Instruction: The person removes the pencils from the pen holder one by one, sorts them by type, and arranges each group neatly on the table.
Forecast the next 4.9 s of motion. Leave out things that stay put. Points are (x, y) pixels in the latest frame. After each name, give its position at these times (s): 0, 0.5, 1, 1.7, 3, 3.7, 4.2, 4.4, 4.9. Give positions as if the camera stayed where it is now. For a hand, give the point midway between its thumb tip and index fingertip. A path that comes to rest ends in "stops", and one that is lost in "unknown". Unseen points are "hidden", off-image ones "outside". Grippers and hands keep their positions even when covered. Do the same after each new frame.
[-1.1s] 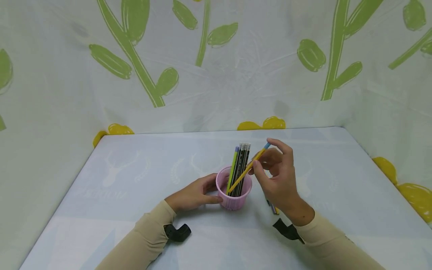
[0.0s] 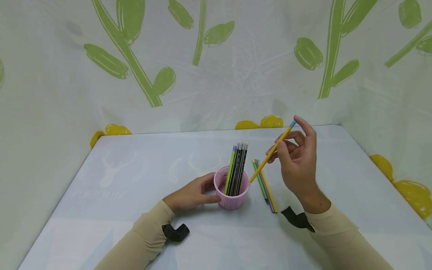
yellow pencil with blue cap: (273, 151) (272, 154) (273, 160) (272, 175) (272, 185) stops
right hand: (286, 130) (278, 127) (269, 136) (264, 155) (261, 166) stops

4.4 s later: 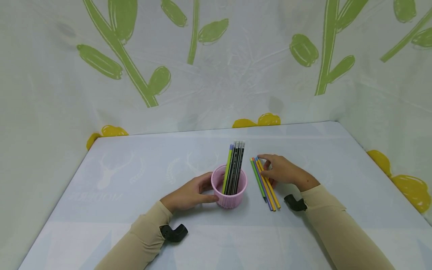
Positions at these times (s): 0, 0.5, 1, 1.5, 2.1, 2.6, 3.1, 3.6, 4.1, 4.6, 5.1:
right hand: (258, 166) (257, 166) (257, 166) (258, 166) (252, 155) (250, 151) (233, 154) (228, 152) (227, 153) (229, 161) (233, 164)

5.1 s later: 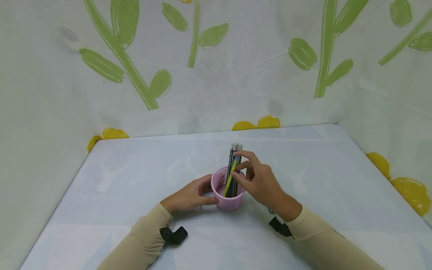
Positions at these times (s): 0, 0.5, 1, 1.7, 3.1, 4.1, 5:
lime green pencil with purple cap: (231, 175) (232, 175) (238, 171) (277, 150) (270, 163) (270, 175) (270, 182)
right hand: (233, 166) (234, 165) (246, 157) (292, 127) (267, 138) (263, 153) (261, 164)

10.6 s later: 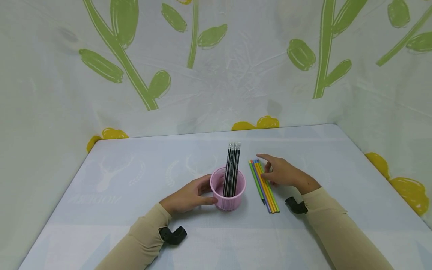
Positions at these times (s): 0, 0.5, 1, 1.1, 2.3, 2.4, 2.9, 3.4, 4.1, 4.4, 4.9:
black striped pencil: hidden hidden hidden hidden (236, 170) (236, 170) (236, 170) (236, 169) (239, 166) (243, 162) (262, 153)
right hand: (258, 166) (254, 159) (248, 156) (247, 157) (237, 166) (236, 166) (235, 168) (234, 171) (237, 164) (240, 158) (261, 148)

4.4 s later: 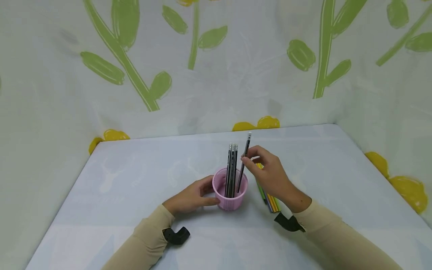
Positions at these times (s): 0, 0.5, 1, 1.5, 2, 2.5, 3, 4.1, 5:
black striped pencil: (244, 163) (263, 154) (280, 152) (283, 153) (279, 159) (281, 164) (281, 172) (284, 178) (285, 179)
right hand: (242, 159) (262, 148) (280, 144) (280, 145) (275, 151) (277, 155) (278, 163) (279, 171) (275, 165)

